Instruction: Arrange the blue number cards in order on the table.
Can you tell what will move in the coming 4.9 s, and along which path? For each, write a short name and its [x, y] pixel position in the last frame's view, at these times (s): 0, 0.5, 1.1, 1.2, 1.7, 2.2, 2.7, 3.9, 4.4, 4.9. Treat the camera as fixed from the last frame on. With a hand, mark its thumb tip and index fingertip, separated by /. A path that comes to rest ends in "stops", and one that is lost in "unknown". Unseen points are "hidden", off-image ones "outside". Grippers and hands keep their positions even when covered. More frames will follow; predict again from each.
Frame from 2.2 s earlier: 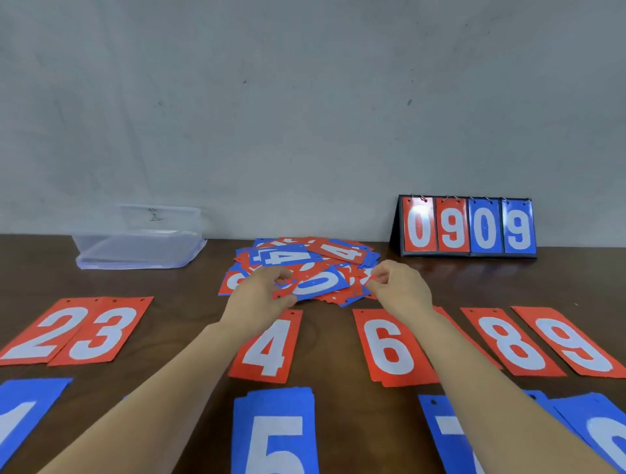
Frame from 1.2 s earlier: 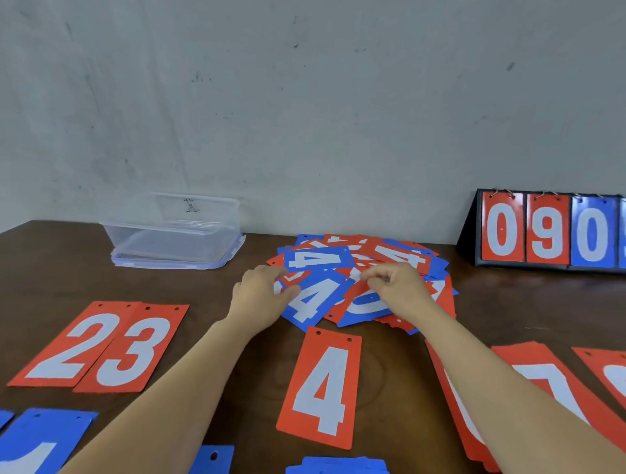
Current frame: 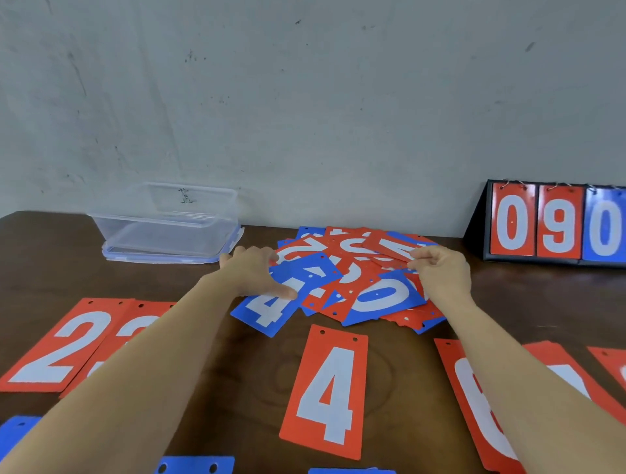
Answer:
blue number 4 cards: [274, 301] [274, 275] [281, 284] [279, 286] [288, 280] [280, 275] [265, 285] [247, 333] [259, 322] [280, 373]
red number 4 card: [396, 248] [381, 260] [374, 275] [375, 276] [385, 264] [400, 252] [408, 234] [332, 386] [331, 396] [331, 396]
stack of blue number 5 cards: [350, 471] [350, 471] [350, 471] [350, 471] [350, 471] [350, 471] [350, 471] [350, 471] [350, 471] outside
left hand: [299, 289]/[276, 256] [273, 249]/[262, 258] [278, 258]/[266, 269] [279, 259]/[267, 271] [285, 254]/[267, 277] [276, 247]/[269, 265] [255, 256]/[253, 271] [218, 304]/[197, 342] [225, 306]/[209, 348] [229, 403]/[235, 403]
right hand: [418, 260]/[412, 254] [402, 271]/[387, 266] [380, 285]/[386, 252] [385, 281]/[388, 259] [399, 257]/[403, 258] [419, 242]/[414, 235] [422, 245]/[420, 240] [355, 381]/[359, 374] [388, 361]/[380, 365] outside

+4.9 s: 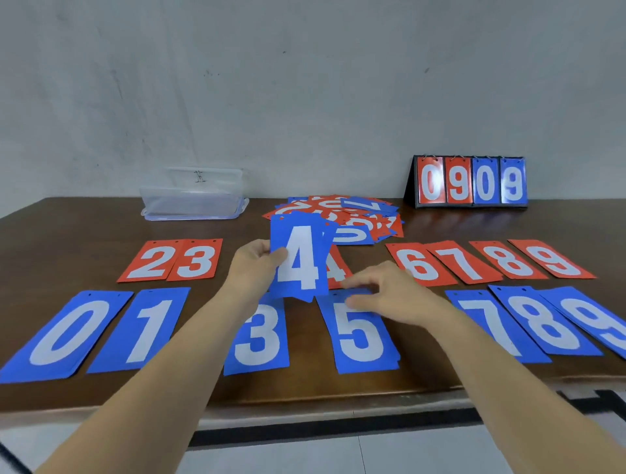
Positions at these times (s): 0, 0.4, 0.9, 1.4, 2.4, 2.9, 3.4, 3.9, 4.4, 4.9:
blue number 4 cards: [299, 256] [307, 299] [324, 320] [334, 329] stops
stack of blue number 5 cards: [358, 331] [375, 327] [390, 321] [397, 320] [404, 329] stops
red number 2 card: [290, 211] [290, 211] [290, 211] [290, 211] [290, 211] [290, 211] [290, 211] [326, 219] [319, 223] [367, 191]
left hand: [285, 245]/[287, 247] [303, 290]/[300, 300] [325, 310]/[303, 301] [363, 387]/[337, 319] [348, 298]/[347, 278] [292, 228]/[288, 217] [298, 221]/[282, 211] [308, 210]/[308, 208] [277, 223]/[265, 211] [316, 223]/[298, 212]
right hand: [344, 297]/[337, 282] [374, 344]/[357, 318] [398, 334]/[377, 314] [365, 347]/[359, 315] [377, 294]/[371, 274] [362, 230]/[363, 219] [341, 219]/[343, 209] [363, 217]/[363, 208] [321, 222]/[329, 200] [377, 185]/[377, 188]

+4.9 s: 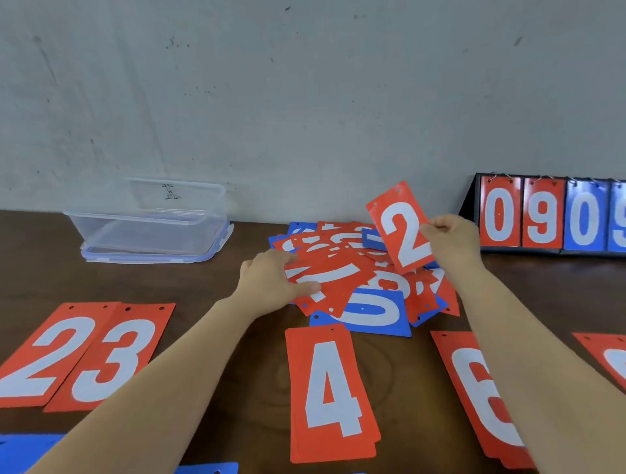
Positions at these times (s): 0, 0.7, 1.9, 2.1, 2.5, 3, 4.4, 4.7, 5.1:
red number 2 card: [402, 228] [407, 240] [347, 265] [283, 267] [180, 292] [69, 318] [85, 357] [85, 360] [74, 371]
red number 7 card: [327, 276] [330, 265] [320, 218] [323, 261] [305, 232] [227, 277] [315, 285] [331, 287] [315, 292]
left hand: [321, 283]/[297, 256] [313, 267]/[304, 245] [338, 260]/[332, 259] [276, 269]/[274, 260] [166, 284]/[170, 284] [41, 314]/[51, 313] [170, 365]/[177, 314] [172, 368]/[176, 315] [175, 356]/[176, 310]
right hand: [419, 224]/[418, 227] [429, 235]/[426, 239] [376, 263]/[378, 266] [344, 261]/[343, 254] [344, 240]/[344, 234] [252, 284]/[260, 279] [333, 304]/[339, 311] [350, 308]/[359, 313] [335, 314]/[343, 319]

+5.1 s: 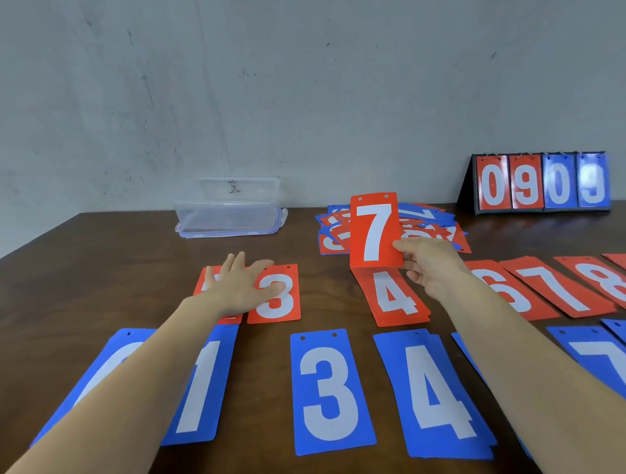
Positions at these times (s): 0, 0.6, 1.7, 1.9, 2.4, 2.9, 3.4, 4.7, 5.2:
red number 7 card: [376, 231] [472, 245] [532, 285] [533, 274] stops
red number 7 card: hidden hidden [366, 232] [366, 232] [366, 232] [363, 230] [377, 228] [334, 216] [330, 214]
red number 7 card: hidden hidden hidden hidden hidden hidden hidden [373, 229] [383, 208]
left hand: [283, 283]/[271, 259] [407, 265]/[396, 240] [454, 259]/[440, 237] [434, 251]/[423, 230] [348, 243]/[338, 228] [338, 250]/[328, 233] [384, 238]/[355, 224] [329, 215]/[325, 218] [324, 213]/[319, 216]
right hand: [393, 239]/[400, 240] [505, 256]/[501, 256] [552, 267]/[563, 271] [517, 251]/[523, 256] [407, 244]/[408, 229] [371, 236]/[372, 209] [395, 226]/[401, 210] [396, 213]/[406, 216] [400, 203]/[404, 200]

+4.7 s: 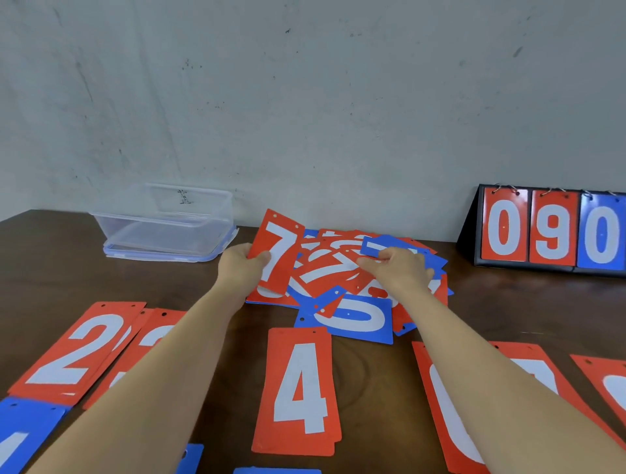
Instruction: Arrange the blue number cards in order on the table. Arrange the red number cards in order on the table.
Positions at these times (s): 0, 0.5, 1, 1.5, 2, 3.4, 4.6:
red number 7 card: [275, 251] [269, 250] [305, 213] [266, 220] [266, 220] [295, 202] [562, 253]
red number 7 card: [331, 270] [343, 247] [302, 257] [264, 264] [264, 264] [291, 248] [557, 313]
red number 9 card: hidden hidden [346, 268] [334, 269] [336, 272] [393, 263] outside
left hand: [269, 250]/[267, 252] [261, 247]/[260, 248] [289, 248]/[292, 248] [255, 250]/[248, 251] [255, 250]/[248, 251] [281, 235]/[277, 238] [545, 290]/[508, 284]
right hand: [360, 254]/[379, 257] [368, 242]/[372, 239] [342, 229]/[346, 239] [340, 285]/[369, 261] [345, 288]/[368, 258] [410, 224]/[411, 218] outside

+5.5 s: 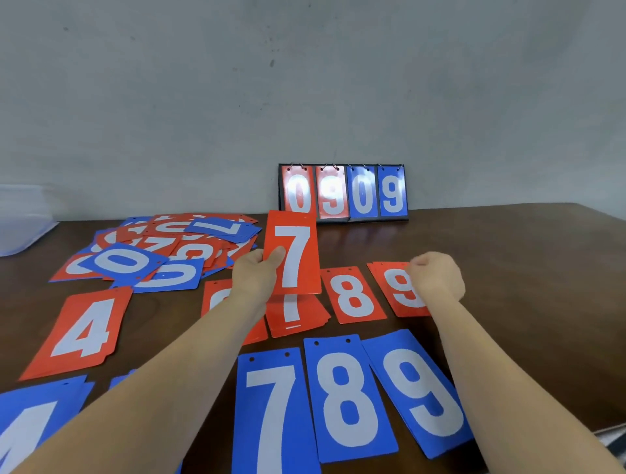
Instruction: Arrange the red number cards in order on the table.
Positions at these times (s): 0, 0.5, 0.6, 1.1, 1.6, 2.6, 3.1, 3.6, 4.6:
red number 7 card: [291, 217] [268, 280] [281, 283] [295, 299] hidden hidden hidden hidden hidden
red number 7 card: [292, 255] [271, 282] [283, 286] [293, 300] [287, 302] stops
blue number 7 card: [217, 228] [217, 228] [217, 228] [217, 228] [217, 228] [225, 243] [231, 248] [267, 265] [247, 253]
left hand: [280, 242]/[281, 250] [256, 266]/[239, 267] [269, 271]/[261, 275] [278, 286]/[261, 279] [269, 262]/[246, 243] [139, 248]/[132, 234] [152, 251]/[146, 239] [164, 244]/[158, 233] [206, 246]/[203, 231]
right hand: [417, 262]/[414, 266] [349, 232]/[347, 233] [356, 228]/[356, 228] [340, 234]/[335, 235] [310, 230]/[308, 223] [259, 247]/[251, 240] [233, 238]/[235, 229] [284, 233]/[280, 227] [256, 261]/[270, 235]

